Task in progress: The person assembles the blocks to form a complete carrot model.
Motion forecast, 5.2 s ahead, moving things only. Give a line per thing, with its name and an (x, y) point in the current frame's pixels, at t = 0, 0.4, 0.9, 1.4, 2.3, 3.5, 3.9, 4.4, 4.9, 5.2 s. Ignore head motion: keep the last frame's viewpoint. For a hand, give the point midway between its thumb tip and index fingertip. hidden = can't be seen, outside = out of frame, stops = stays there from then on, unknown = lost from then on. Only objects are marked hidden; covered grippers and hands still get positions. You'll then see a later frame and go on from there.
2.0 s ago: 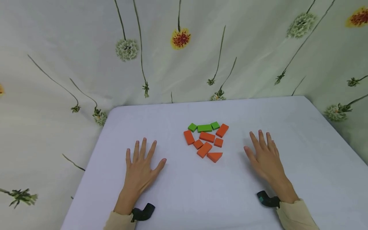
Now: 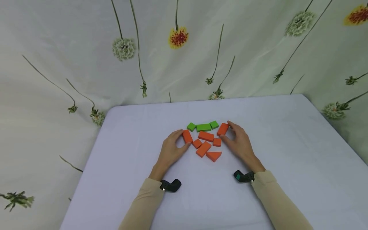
orange rectangular block: (187, 137) (185, 142) (188, 150) (192, 160) (193, 163) stops
orange rectangular block: (223, 129) (228, 131) (229, 137) (222, 151) (206, 166) (203, 164) stops
orange triangular block: (214, 156) (214, 156) (214, 156) (214, 156) (214, 149) (217, 144) (217, 144) (217, 144) (221, 141) (224, 138)
left hand: (180, 137) (178, 141) (181, 151) (186, 159) (187, 163) stops
right hand: (217, 129) (222, 130) (222, 138) (215, 151) (197, 166) (196, 165) (196, 165) (196, 161) (201, 154) (203, 149)

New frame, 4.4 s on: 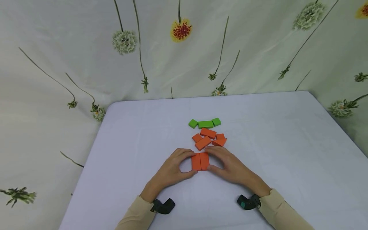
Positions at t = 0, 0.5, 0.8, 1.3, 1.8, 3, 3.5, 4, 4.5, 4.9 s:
orange rectangular block: (208, 134) (208, 134) (208, 134) (208, 134) (210, 136) (215, 144) (215, 155) (214, 160) stops
small orange square block: (220, 137) (221, 135) (221, 134) (220, 128) stops
orange triangular block: (220, 142) (224, 138) (227, 136) (231, 130) stops
right hand: (198, 159) (203, 151) (206, 147) (208, 139) (208, 142) (206, 143) (204, 155) (203, 161) stops

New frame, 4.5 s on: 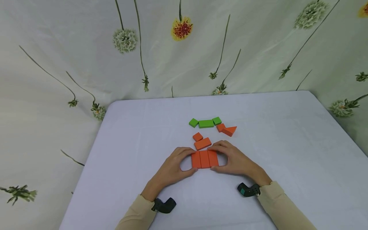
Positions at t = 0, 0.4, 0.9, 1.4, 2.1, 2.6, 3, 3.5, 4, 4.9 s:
small orange square block: (221, 128) (221, 128) (221, 128) (221, 128) (221, 127) (221, 127) (221, 127) (217, 136) (210, 155) (202, 172)
orange triangular block: (229, 131) (229, 131) (229, 131) (229, 131) (233, 127) (236, 122) stops
right hand: (202, 159) (202, 159) (202, 152) (205, 145) (212, 135) (214, 129) (215, 128) (211, 137) (203, 156) (196, 173)

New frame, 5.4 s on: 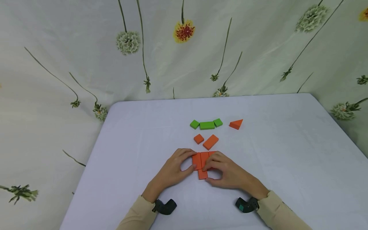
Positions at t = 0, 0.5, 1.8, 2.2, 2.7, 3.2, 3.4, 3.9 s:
small orange square block: (198, 139) (198, 139) (198, 139) (199, 138) (207, 146) (211, 158) (212, 162) (212, 171)
right hand: (197, 176) (197, 165) (190, 140) (191, 138) (198, 147) (202, 159) (203, 162) (205, 172)

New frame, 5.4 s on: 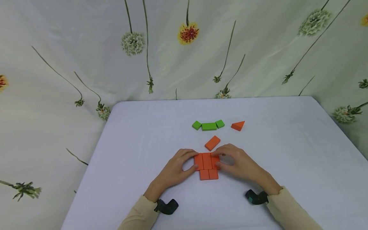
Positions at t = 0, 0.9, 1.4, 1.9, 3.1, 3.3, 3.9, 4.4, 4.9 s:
orange rectangular block: (212, 143) (212, 143) (214, 144) (215, 152) (211, 184) stops
right hand: (208, 160) (206, 143) (207, 145) (208, 154) (203, 185) (203, 186) (203, 186) (203, 185) (205, 168)

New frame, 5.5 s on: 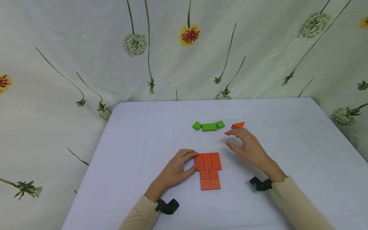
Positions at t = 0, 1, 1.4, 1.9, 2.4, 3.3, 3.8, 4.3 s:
orange triangular block: (239, 125) (238, 127) (237, 128) (236, 133) (233, 137) (223, 163) (216, 181) (212, 192)
right hand: (219, 139) (234, 126) (234, 128) (233, 133) (229, 138) (218, 165) (210, 182) (206, 194)

